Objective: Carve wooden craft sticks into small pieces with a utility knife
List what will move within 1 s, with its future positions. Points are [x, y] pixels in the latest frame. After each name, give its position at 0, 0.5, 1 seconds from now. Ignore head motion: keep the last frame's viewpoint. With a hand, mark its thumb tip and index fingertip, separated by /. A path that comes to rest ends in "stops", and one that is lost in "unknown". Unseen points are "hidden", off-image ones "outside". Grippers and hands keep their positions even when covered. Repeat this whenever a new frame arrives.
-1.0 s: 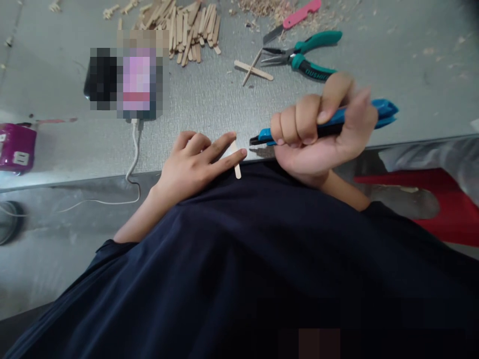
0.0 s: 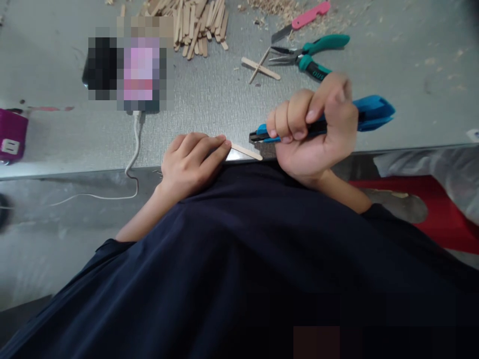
blue utility knife: [323, 122] [296, 137] [301, 133]
right hand: [341, 72]/[320, 127] [391, 112]/[285, 150] [329, 97]/[304, 117]

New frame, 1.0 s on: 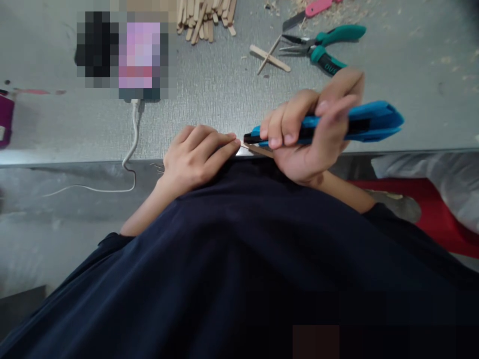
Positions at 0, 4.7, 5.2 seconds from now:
left hand: [227, 152]/[242, 141] [229, 150]/[239, 139] [230, 148]/[241, 128]

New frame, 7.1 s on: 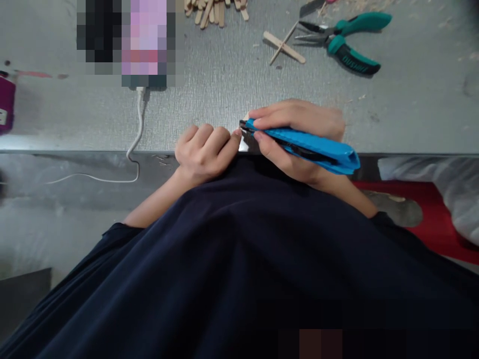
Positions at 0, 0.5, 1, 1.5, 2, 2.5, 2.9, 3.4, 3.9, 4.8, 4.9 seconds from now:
blue utility knife: [299, 145] [298, 150] [322, 135] [332, 126] [329, 130] [329, 130] [330, 131] [332, 122] [326, 126] stops
wooden craft stick: [239, 133] [240, 131] [234, 127] [242, 139] [243, 146] [243, 147] [246, 142] [248, 133] stops
left hand: [234, 144]/[233, 139] [236, 139]/[228, 148] [233, 139]/[232, 138] [228, 150]/[239, 148] [224, 137]/[231, 132] [237, 156]/[239, 140] [239, 148]/[238, 137] [234, 134]/[235, 127] [235, 135]/[236, 128] [235, 138]/[241, 125] [234, 137]/[241, 124]
right hand: [254, 138]/[249, 133] [253, 140]/[247, 138] [271, 132]/[271, 123] [281, 124]/[277, 112] [274, 127]/[267, 123] unknown

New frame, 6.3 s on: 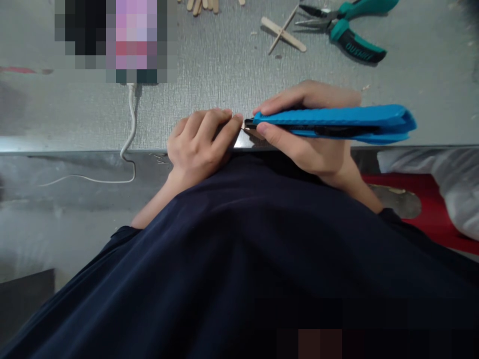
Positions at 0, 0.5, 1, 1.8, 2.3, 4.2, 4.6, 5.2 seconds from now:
blue utility knife: [331, 123] [328, 127] [330, 126] [331, 128] [337, 127] [303, 164] [318, 158] [364, 140]
wooden craft stick: [247, 130] [245, 128] [245, 127] [245, 128] [246, 128] [252, 125] [247, 121] [236, 148]
left hand: [234, 133]/[239, 118] [236, 136]/[239, 119] [241, 143]/[239, 118] [243, 145]/[237, 119] [241, 138]/[237, 120] [253, 133]/[238, 145] [250, 140]/[239, 138] [214, 143]/[232, 147]
right hand: [258, 130]/[260, 120] [256, 133]/[262, 126] [258, 132]/[264, 127] [259, 131]/[264, 129] [260, 127]/[269, 128] [255, 139]/[261, 145] unknown

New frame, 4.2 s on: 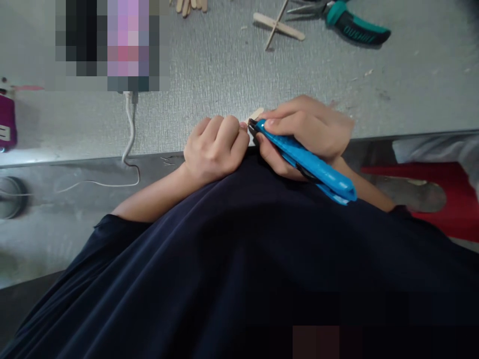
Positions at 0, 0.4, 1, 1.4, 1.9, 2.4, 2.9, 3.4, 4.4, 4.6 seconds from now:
blue utility knife: [301, 160] [315, 153] [359, 132] outside outside outside [284, 26] [280, 28] [281, 29] [280, 37]
wooden craft stick: [248, 123] [243, 118] [232, 147] [236, 118] [243, 13] [233, 1] [246, 8] [245, 7] [245, 11] [247, 19]
left hand: [248, 130]/[235, 143] [246, 138]/[237, 136] [210, 143]/[228, 146] [227, 127]/[225, 129] [246, 16]/[246, 31] [241, 1]/[235, 28] outside/[241, 36] outside/[243, 34] [275, 1]/[244, 40] [275, 6]/[242, 50]

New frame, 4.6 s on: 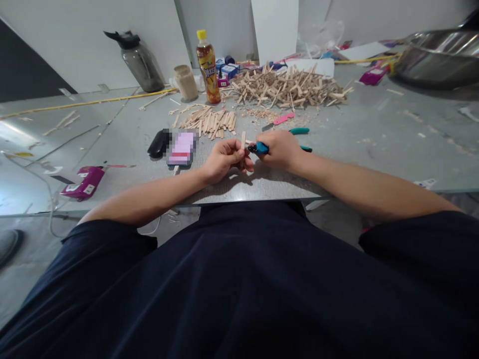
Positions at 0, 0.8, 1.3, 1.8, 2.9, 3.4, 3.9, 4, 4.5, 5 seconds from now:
right hand: [254, 149]/[261, 153] [254, 157]/[262, 160] [253, 144]/[258, 145] [257, 146]/[257, 146] [255, 154]/[258, 161] [254, 154]/[259, 159] [253, 138]/[251, 135] [253, 136]/[251, 134] [251, 148]/[253, 147] [255, 149]/[255, 151]

